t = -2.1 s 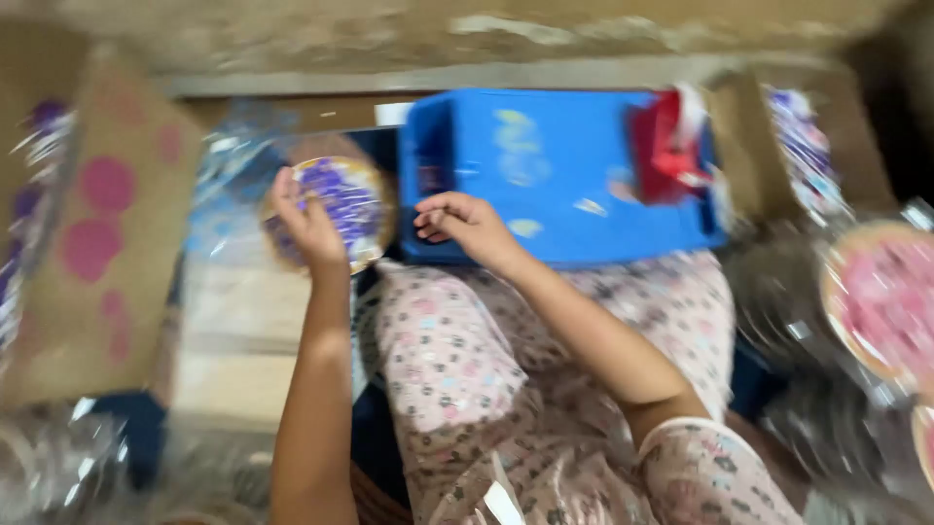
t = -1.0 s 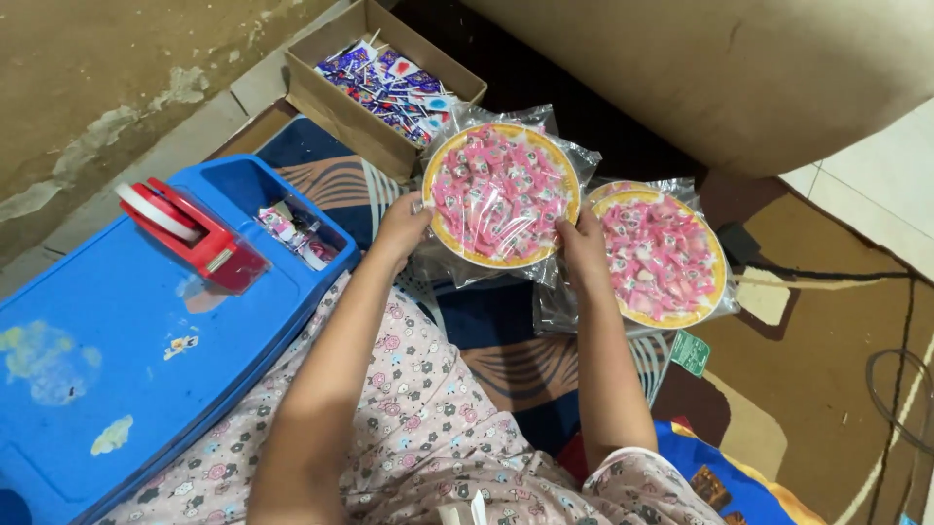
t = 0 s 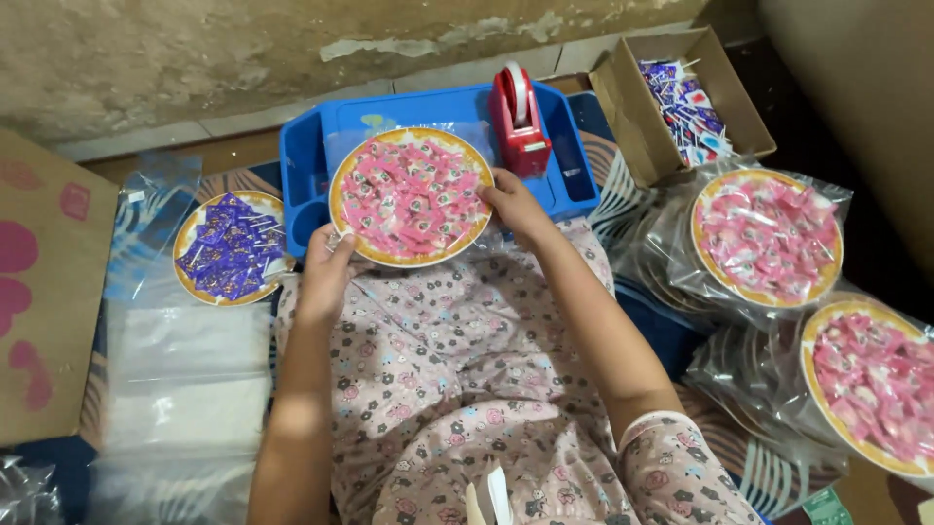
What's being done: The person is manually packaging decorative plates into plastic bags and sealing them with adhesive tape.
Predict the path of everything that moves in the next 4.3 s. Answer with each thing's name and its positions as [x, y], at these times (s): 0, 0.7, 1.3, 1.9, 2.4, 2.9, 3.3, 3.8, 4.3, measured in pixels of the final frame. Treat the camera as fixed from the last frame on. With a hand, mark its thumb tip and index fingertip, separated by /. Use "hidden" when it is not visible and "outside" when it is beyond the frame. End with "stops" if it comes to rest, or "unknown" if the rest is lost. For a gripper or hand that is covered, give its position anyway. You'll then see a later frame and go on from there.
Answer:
pink candy plate in clear plastic bag: [412, 197] [399, 168] [399, 163] [398, 155] [400, 164] [407, 168] [408, 171] [411, 173] [411, 178]
left hand: [347, 235]/[339, 223] [347, 228]/[338, 222] [347, 203]/[345, 214] [341, 219]/[323, 202] [360, 276]/[356, 261] [367, 326]/[374, 307] [371, 333]/[378, 325] stops
right hand: [482, 187]/[479, 175] [489, 223]/[503, 207] [486, 187]/[488, 191] [493, 210]/[496, 186] [500, 261]/[495, 252] [518, 301]/[505, 291] [530, 314]/[520, 307] [531, 314]/[524, 308] [522, 315]/[525, 310]

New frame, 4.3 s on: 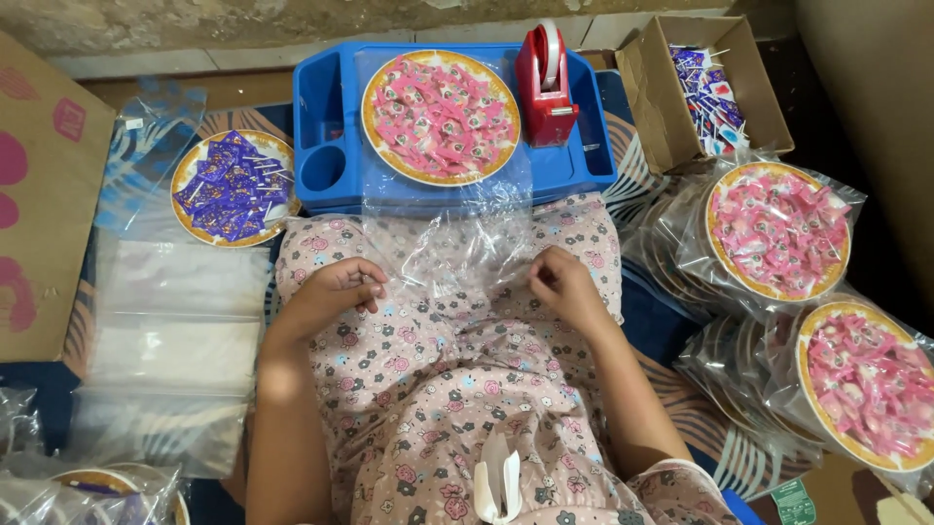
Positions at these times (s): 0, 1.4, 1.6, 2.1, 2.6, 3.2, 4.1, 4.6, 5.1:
pink candy plate in clear plastic bag: [441, 118] [444, 120] [442, 120] [463, 124] [443, 94] [439, 144] [450, 156] [455, 157] [453, 150]
left hand: [377, 289]/[385, 281] [400, 204]/[414, 166] [407, 192]/[423, 182] [370, 92]/[395, 103] [369, 15]/[372, 3] [377, 61]/[379, 65] [379, 73]/[378, 46] [382, 82]/[355, 41] [382, 83]/[374, 49]
right hand: [528, 280]/[532, 276] [498, 196]/[497, 160] [494, 183]/[488, 168] [551, 103]/[540, 98] [507, 9]/[502, 11] [481, 73]/[481, 66] [457, 8]/outside [431, 2]/[419, 1] outside

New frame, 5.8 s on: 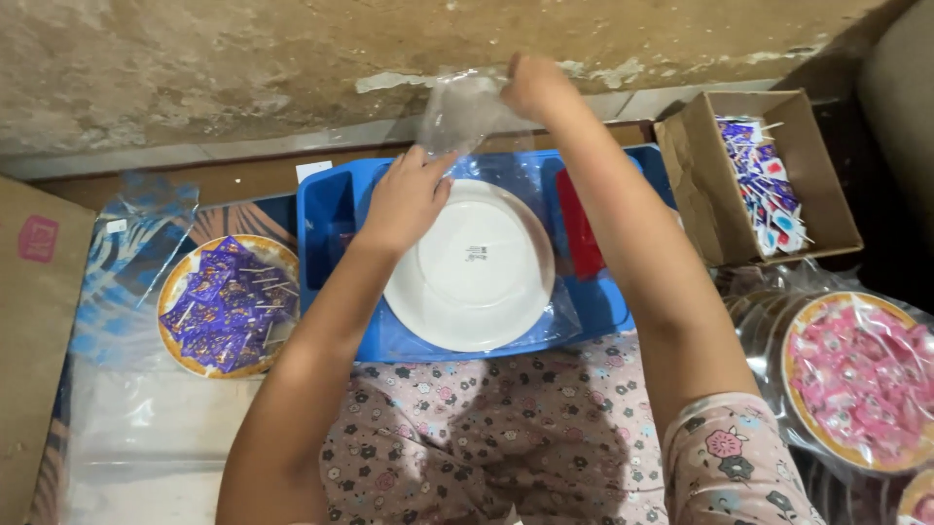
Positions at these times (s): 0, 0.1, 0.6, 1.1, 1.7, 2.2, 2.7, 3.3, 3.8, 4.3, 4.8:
left hand: [445, 182]/[453, 154] [451, 176]/[458, 156] [461, 182]/[471, 158] [479, 123]/[471, 157] [449, 142]/[458, 140] [456, 137]/[456, 141] [419, 120]/[388, 107] [426, 142]/[403, 101] [427, 147]/[408, 155] [451, 169]/[443, 156] [438, 151]/[431, 131]
right hand: [514, 92]/[516, 81] [527, 113]/[529, 113] [517, 158]/[512, 113] [495, 166]/[495, 128] [478, 234]/[489, 205] [476, 180]/[471, 160] [473, 178]/[453, 172] [455, 174]/[445, 150] [457, 170]/[441, 128] [447, 130]/[443, 128] [450, 141]/[448, 128]

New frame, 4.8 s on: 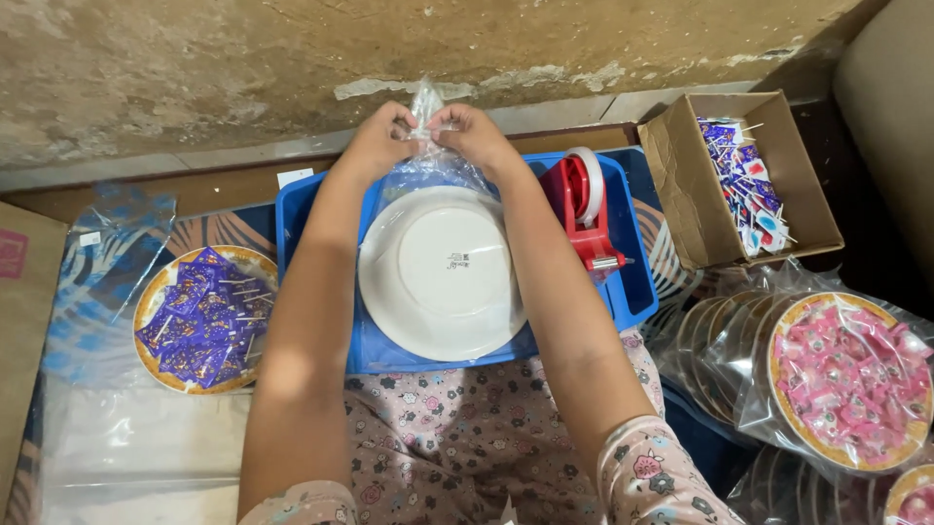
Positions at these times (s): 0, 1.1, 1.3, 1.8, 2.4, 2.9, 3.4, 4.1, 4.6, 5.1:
left hand: [421, 148]/[413, 128] [407, 144]/[421, 140] [407, 149]/[422, 146] [419, 148]/[422, 132] [417, 150]/[423, 141] [409, 156]/[412, 152] [412, 153]/[412, 153] [410, 160]/[404, 156] [410, 167]/[405, 158] [404, 175]/[406, 169]
right hand: [432, 138]/[430, 125] [434, 154]/[432, 119] [437, 162]/[433, 125] [442, 164]/[438, 135] [447, 148]/[446, 139] [453, 156]/[452, 156] [448, 160]/[447, 156] [442, 160]/[442, 145] [451, 163]/[445, 155] [452, 169]/[449, 170]

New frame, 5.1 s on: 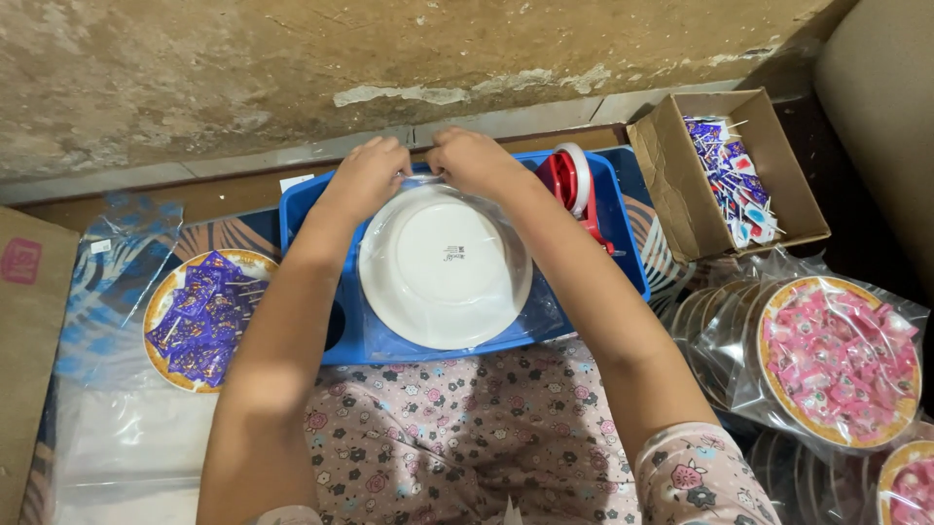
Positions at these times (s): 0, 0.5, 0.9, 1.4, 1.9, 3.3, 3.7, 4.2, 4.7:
pink candy plate in clear plastic bag: [445, 265] [446, 265] [445, 262] [437, 223] [452, 267] [453, 285] [452, 292] [457, 301] [464, 295]
left hand: [401, 180]/[403, 174] [410, 177]/[407, 181] [418, 182]/[420, 172] [404, 133]/[399, 119] [424, 181]/[420, 178] [459, 224]/[482, 193] [470, 233]/[495, 212] [476, 240]/[501, 221] [494, 241]/[489, 219]
right hand: [448, 174]/[445, 174] [440, 185]/[443, 173] [442, 177]/[439, 170] [437, 128]/[435, 116] [471, 198]/[452, 169] [514, 249]/[506, 231] [516, 242]/[515, 234] [501, 269]/[509, 247] [495, 282]/[505, 257]

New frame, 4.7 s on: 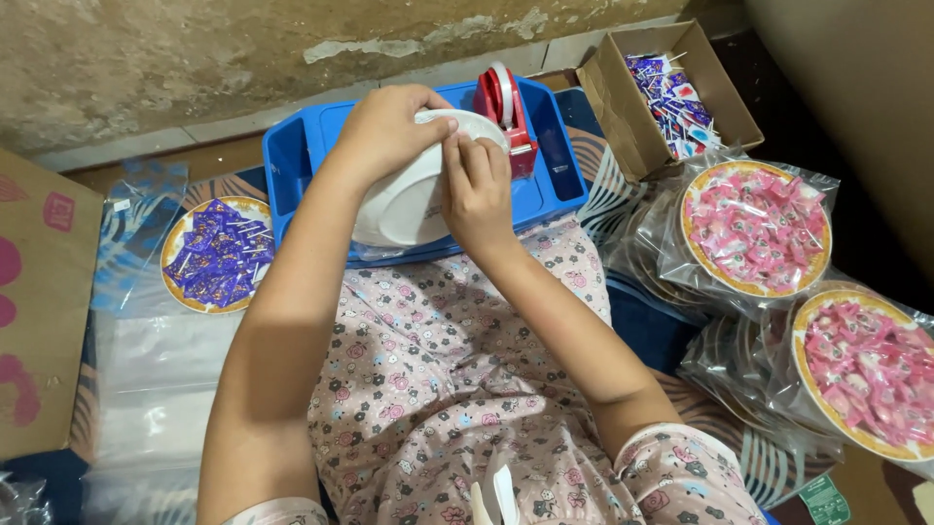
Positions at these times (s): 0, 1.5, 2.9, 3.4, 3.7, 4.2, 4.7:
pink candy plate in clear plastic bag: [423, 178] [434, 176] [440, 174] [444, 182] [447, 183] stops
left hand: [444, 128]/[441, 117] [446, 123]/[447, 112] [446, 121]/[448, 109] [458, 122]/[455, 111] [463, 123]/[457, 113] [458, 124]/[462, 109] [457, 121]/[461, 103]
right hand: [448, 164]/[449, 132] [527, 162]/[528, 173] [519, 126]/[511, 145] [487, 106]/[481, 131] [478, 110]/[483, 138] [480, 112]/[486, 140] [484, 111]/[512, 117]

